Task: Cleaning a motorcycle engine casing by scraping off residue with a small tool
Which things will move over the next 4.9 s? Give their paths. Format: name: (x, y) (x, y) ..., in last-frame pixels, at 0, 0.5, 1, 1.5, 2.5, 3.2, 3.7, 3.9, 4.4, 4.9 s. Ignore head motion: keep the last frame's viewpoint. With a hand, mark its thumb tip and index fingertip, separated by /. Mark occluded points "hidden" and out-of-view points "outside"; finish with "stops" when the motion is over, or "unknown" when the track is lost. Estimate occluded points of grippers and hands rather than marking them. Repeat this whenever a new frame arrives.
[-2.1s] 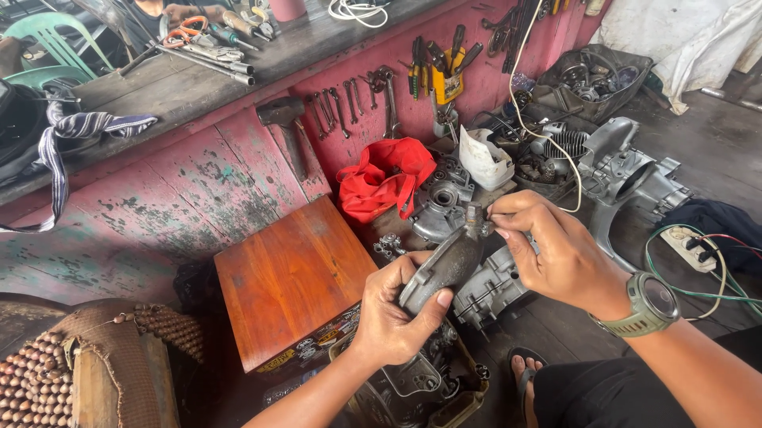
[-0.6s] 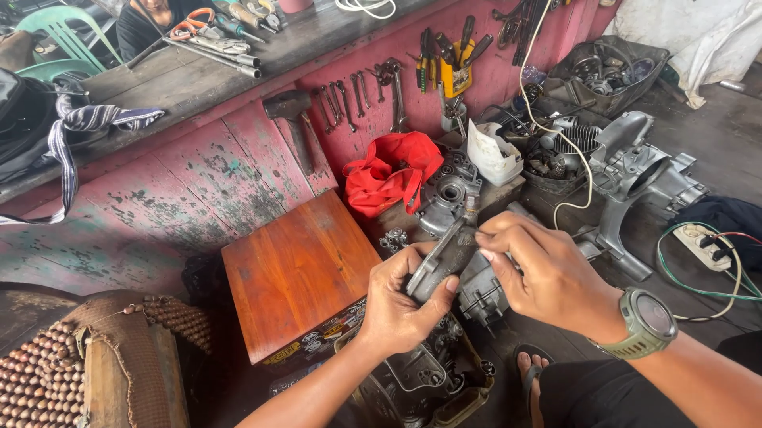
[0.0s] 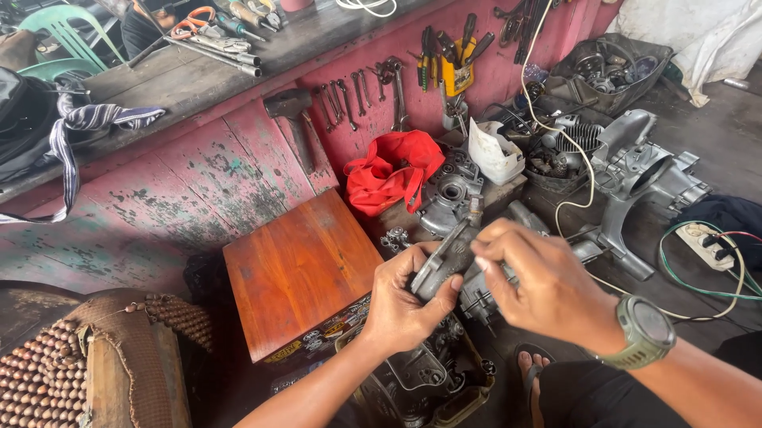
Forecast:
round grey metal engine cover: (445, 258) (448, 260) (442, 262) (451, 250) (458, 259) (460, 259) stops
small blue-handled brush: (467, 247) (474, 237) (460, 251) (489, 223) (496, 207) (495, 220) (490, 217) (489, 231) (499, 209) (489, 227)
left hand: (459, 278)/(417, 288) (461, 277)/(421, 286) (460, 277)/(423, 284) (451, 270)/(414, 275) stops
right hand: (480, 261)/(489, 260) (489, 252)/(496, 250) (478, 269)/(480, 263) (505, 247)/(503, 227) (513, 221)/(515, 216) (512, 233)/(521, 235) (507, 228)/(518, 238) (506, 241)/(516, 245) (514, 218)/(523, 221) (505, 233)/(510, 239)

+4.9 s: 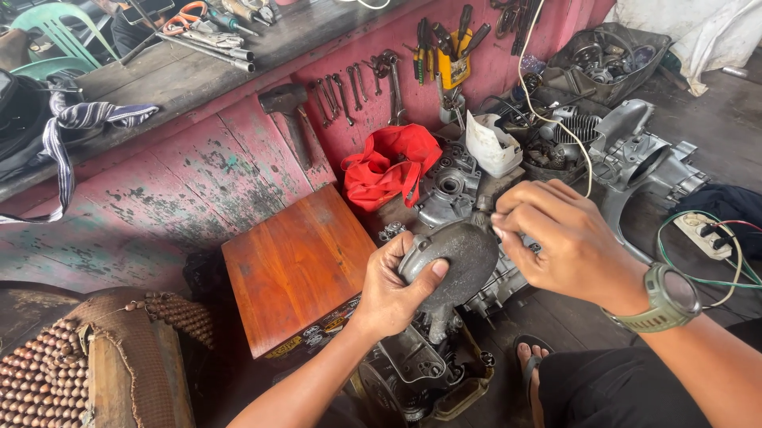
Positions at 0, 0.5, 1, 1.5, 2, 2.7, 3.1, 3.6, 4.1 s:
round grey metal engine cover: (458, 258) (458, 258) (453, 260) (450, 256) (443, 246) (441, 246) (441, 245) (441, 246) (434, 242)
small blue-handled brush: (486, 219) (493, 210) (494, 201) (481, 213) (461, 239) (468, 225) (471, 222) (470, 221) (478, 216)
left hand: (444, 262)/(408, 274) (446, 264)/(409, 275) (417, 241)/(401, 262) (403, 227)/(420, 236) (408, 230)/(414, 228) (407, 229)/(413, 229) (407, 230)/(413, 229) (400, 225)/(411, 227) (387, 222)/(401, 220)
right hand: (502, 225)/(508, 231) (504, 218)/(518, 224) (505, 211)/(514, 208) (493, 221)/(503, 226) (480, 238)/(482, 246) (489, 226)/(486, 228) (497, 223)/(485, 224) (495, 224)/(487, 223) (498, 218)/(490, 213)

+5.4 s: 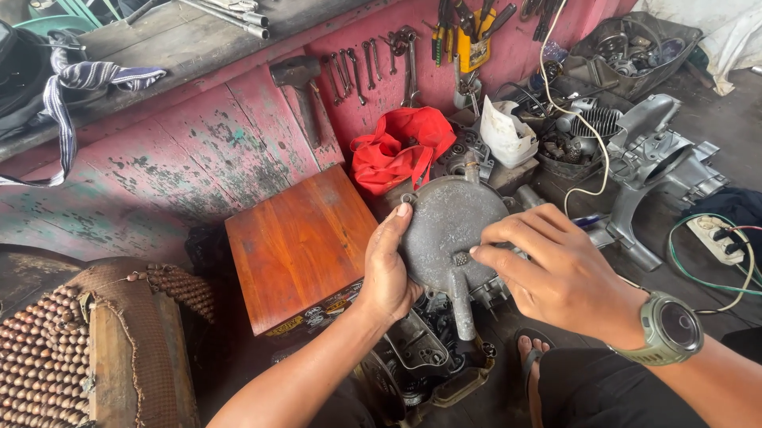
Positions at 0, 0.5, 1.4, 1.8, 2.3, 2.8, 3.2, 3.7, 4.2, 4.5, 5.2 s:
round grey metal engine cover: (452, 234) (456, 235) (454, 241) (452, 241) (459, 250) (468, 241) (468, 232) (471, 243) (466, 245) (468, 244) (495, 241)
small blue-handled brush: (466, 257) (487, 218) (464, 252) (472, 239) (470, 239) (484, 222) (489, 221) (485, 233) (592, 215) (594, 221) (561, 197)
left hand: (406, 205)/(434, 201) (408, 210)/(416, 221) (420, 211)/(431, 221) (428, 212)/(437, 217) (443, 220)/(438, 242) (480, 270)/(466, 243) (481, 262)/(469, 242) (483, 265)/(485, 229) (484, 266)/(481, 221) (486, 278)/(476, 210) (498, 275)/(485, 252)
right hand: (493, 252)/(479, 252) (506, 211)/(505, 220) (489, 250)/(476, 245) (479, 247)/(495, 246) (478, 246)/(494, 245) (493, 231)/(507, 228) (499, 228)/(513, 223) (491, 244)/(507, 239) (476, 252)/(497, 249) (485, 246)/(504, 236) (580, 210)/(583, 188)

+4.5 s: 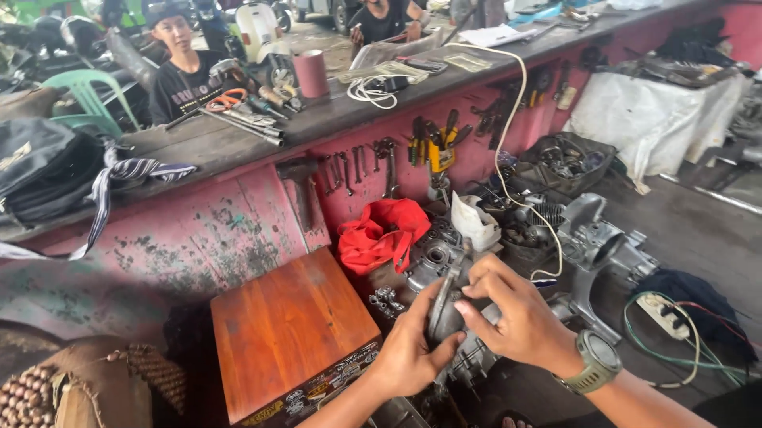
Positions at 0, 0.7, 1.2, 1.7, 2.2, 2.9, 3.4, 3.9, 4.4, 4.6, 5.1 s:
round grey metal engine cover: (448, 307) (469, 304) (456, 313) (450, 312) (437, 318) (443, 317) (445, 323) (438, 331) (432, 332) (435, 325) (434, 323)
small blue-handled brush: (538, 284) (513, 266) (464, 290) (531, 287) (531, 286) (546, 269) (542, 267) (526, 275) (519, 275) (531, 260) (525, 271)
left hand: (463, 336)/(452, 279) (474, 333)/(462, 315) (472, 339)/(458, 300) (464, 338)/(450, 309) (444, 343)/(439, 315) (454, 343)/(450, 305) (460, 344)/(459, 303) (448, 351)/(456, 306) (450, 348)/(450, 295) (448, 349)/(448, 303) (451, 343)/(446, 294)
right hand: (461, 306)/(475, 298) (527, 275)/(527, 260) (470, 296)/(483, 296) (457, 304)/(467, 312) (448, 313)/(462, 313) (467, 297)/(475, 295) (462, 308)/(480, 313) (444, 333)/(458, 323) (446, 322)/(462, 326) (460, 294)/(481, 308) (457, 313)/(456, 321)

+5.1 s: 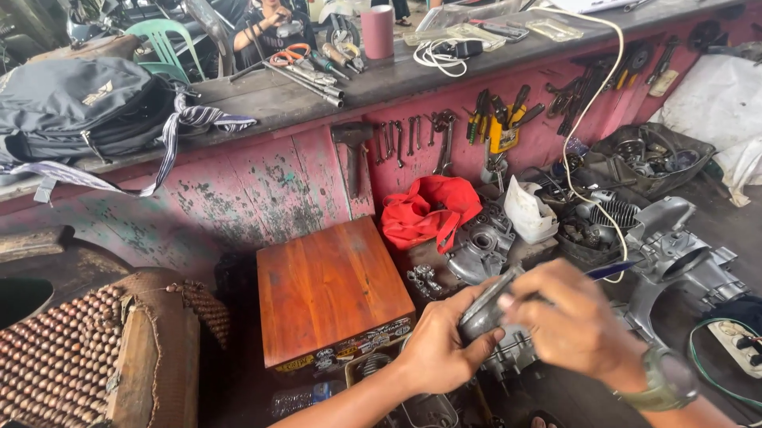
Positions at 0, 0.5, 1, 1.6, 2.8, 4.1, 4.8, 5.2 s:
round grey metal engine cover: (485, 310) (497, 312) (503, 308) (498, 305) (505, 310) (502, 309) stops
small blue-handled brush: (604, 271) (607, 282) (640, 266) (635, 263) (648, 264) (646, 268) (615, 282) (644, 271)
left hand: (501, 334)/(502, 282) (505, 342)/(518, 295) (509, 338)/(518, 290) (508, 331)/(514, 285) (512, 339)/(521, 289) (510, 338)/(520, 286) (514, 338)/(523, 287) (507, 333)/(517, 285)
right hand: (513, 304)/(511, 313) (530, 314)/(520, 316) (539, 290)/(559, 302) (527, 285)/(552, 302) (545, 279)/(562, 293) (537, 291)/(564, 303) (526, 315)/(516, 307) (532, 290)/(548, 295)

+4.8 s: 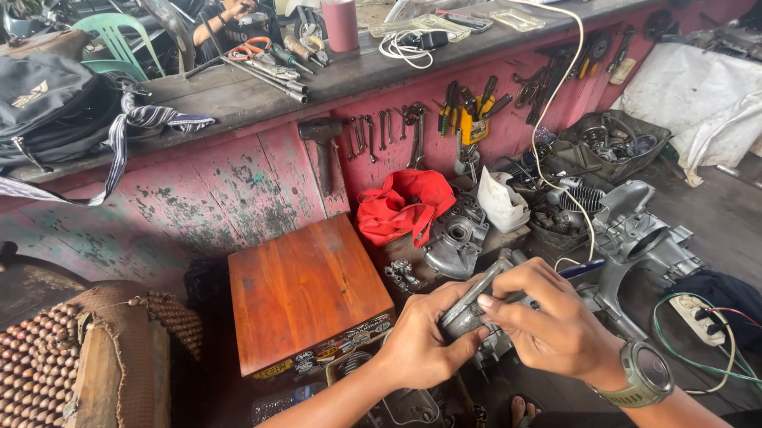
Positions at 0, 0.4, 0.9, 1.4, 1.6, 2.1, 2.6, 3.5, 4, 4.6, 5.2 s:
round grey metal engine cover: (469, 307) (469, 301) (464, 306) (471, 301) (473, 301) (467, 304) (466, 296) (460, 295) (466, 297) (470, 290) (473, 293)
small blue-handled brush: (577, 270) (605, 258) (571, 272) (590, 260) (501, 260) (570, 268) hidden hidden (489, 278) (544, 237) (504, 256)
left hand: (484, 331)/(492, 280) (478, 327)/(486, 278) (480, 329)/(485, 290) (478, 329)/(480, 291) (478, 329)/(482, 284) (483, 327)/(487, 286) (481, 320)/(481, 283) (477, 319)/(475, 293) stops
right hand: (496, 308)/(484, 301) (500, 283)/(516, 287) (486, 307)/(484, 303) (504, 282)/(518, 289) (503, 273)/(517, 288) (496, 291)/(493, 303) (499, 280)/(498, 298) (475, 296)/(494, 306) (492, 280)/(508, 301) (549, 248)/(563, 253) (513, 259)/(534, 284)

